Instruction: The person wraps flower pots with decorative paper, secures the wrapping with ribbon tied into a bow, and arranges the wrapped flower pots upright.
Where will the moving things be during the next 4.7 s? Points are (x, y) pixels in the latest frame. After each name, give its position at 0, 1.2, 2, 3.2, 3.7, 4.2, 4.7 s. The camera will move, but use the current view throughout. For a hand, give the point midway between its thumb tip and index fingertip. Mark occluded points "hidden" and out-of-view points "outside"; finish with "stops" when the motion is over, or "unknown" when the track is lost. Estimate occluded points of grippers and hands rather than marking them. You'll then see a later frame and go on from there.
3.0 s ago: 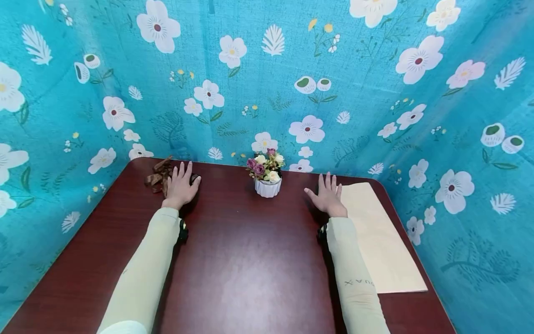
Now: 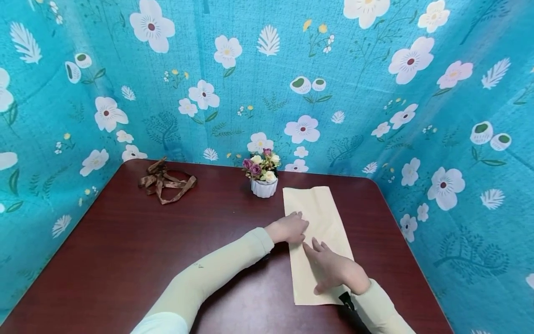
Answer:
cream and green wrapping paper: (320, 239) (259, 254) (245, 250) (246, 247) (244, 245) (247, 258) (247, 260)
left hand: (309, 233) (258, 242) (243, 232) (237, 201) (236, 210) (246, 208) (260, 209)
right hand: (315, 270) (259, 285) (246, 286) (246, 287) (245, 273) (248, 240) (262, 235)

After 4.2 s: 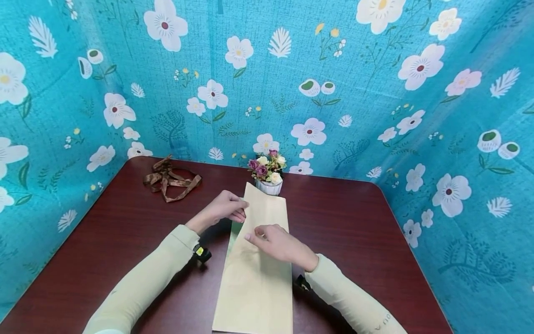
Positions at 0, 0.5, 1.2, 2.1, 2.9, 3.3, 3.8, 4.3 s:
cream and green wrapping paper: (259, 258) (259, 261) (264, 260) (277, 258) (270, 258) stops
left hand: (252, 208) (266, 210) (259, 242) (246, 244) (241, 240) (242, 236) (242, 234) (243, 231)
right hand: (254, 241) (268, 236) (290, 236) (327, 238) (316, 233) (302, 242) (303, 242) (302, 249)

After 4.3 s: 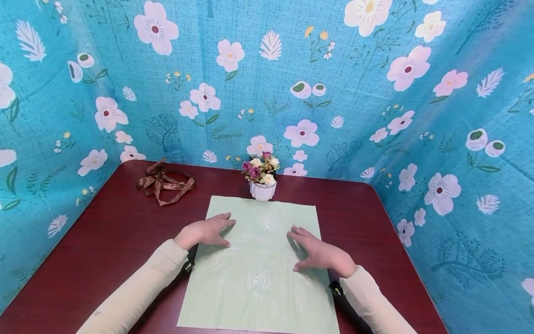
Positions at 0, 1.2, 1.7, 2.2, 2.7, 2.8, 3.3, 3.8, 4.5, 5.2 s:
cream and green wrapping paper: (261, 260) (259, 259) (259, 258) (260, 257) (262, 248) (263, 245) (266, 233) (265, 230) (266, 234) (266, 234)
white pot of flowers: (262, 180) (261, 179) (262, 179) (262, 178) (267, 169) (267, 169) (264, 172) (253, 178) (234, 192) (235, 201)
left hand: (237, 233) (224, 269) (228, 282) (230, 282) (233, 270) (235, 267) (241, 252) (240, 249) (239, 257) (239, 258)
right hand: (296, 250) (273, 189) (267, 185) (266, 185) (270, 175) (271, 176) (271, 180) (264, 185) (248, 197) (249, 207)

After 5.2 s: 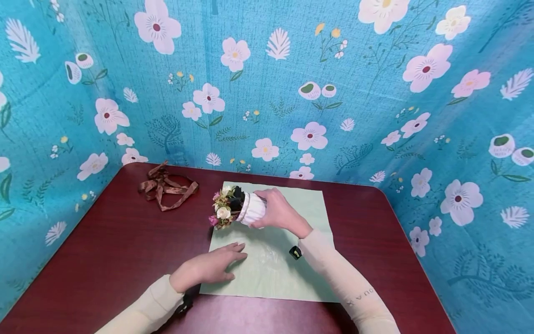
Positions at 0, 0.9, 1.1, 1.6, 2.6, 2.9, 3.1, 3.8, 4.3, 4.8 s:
white pot of flowers: (239, 207) (240, 218) (239, 219) (239, 220) (241, 218) stops
left hand: (243, 267) (244, 271) (244, 271) (245, 272) (244, 272) (245, 271) (245, 272) (254, 274) (286, 282) (284, 234)
right hand: (254, 214) (256, 222) (256, 221) (254, 220) (257, 220) (257, 219) (257, 220) (261, 210) (298, 190) (320, 198)

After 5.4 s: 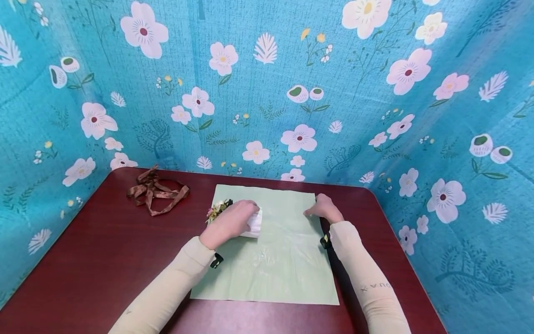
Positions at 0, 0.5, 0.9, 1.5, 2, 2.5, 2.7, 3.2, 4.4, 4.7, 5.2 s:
cream and green wrapping paper: (267, 243) (267, 244) (267, 244) (267, 244) (267, 244) (266, 246) (264, 245) (258, 247) (250, 249) stops
white pot of flowers: (237, 218) (237, 219) (237, 219) (238, 219) (238, 219) (238, 219) (239, 219) (237, 219) (239, 219) (240, 219) (224, 213)
left hand: (257, 222) (258, 222) (258, 221) (258, 223) (257, 223) (259, 221) (261, 219) (258, 219) (262, 216) (254, 206) (251, 219)
right hand: (314, 208) (315, 213) (316, 212) (319, 226) (318, 219) (304, 206) (297, 201) (279, 198) (267, 198) (264, 197) (253, 199)

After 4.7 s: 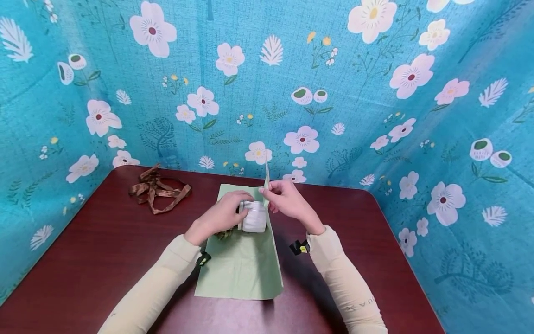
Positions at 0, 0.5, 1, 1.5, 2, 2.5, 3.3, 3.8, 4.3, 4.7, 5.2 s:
cream and green wrapping paper: (253, 247) (254, 246) (250, 238) (242, 236) (240, 239) (237, 242) (237, 241) (237, 240) (237, 241) (237, 240) (239, 232)
white pot of flowers: (246, 217) (234, 211) (234, 211) (234, 211) (213, 212) stops
left hand: (257, 206) (255, 219) (245, 228) (234, 232) (226, 239) (221, 241) (218, 237) (223, 240) (224, 239) (221, 233) (251, 245)
right hand: (268, 197) (257, 198) (247, 198) (255, 193) (251, 208) (248, 213) (252, 215) (251, 216) (251, 218) stops

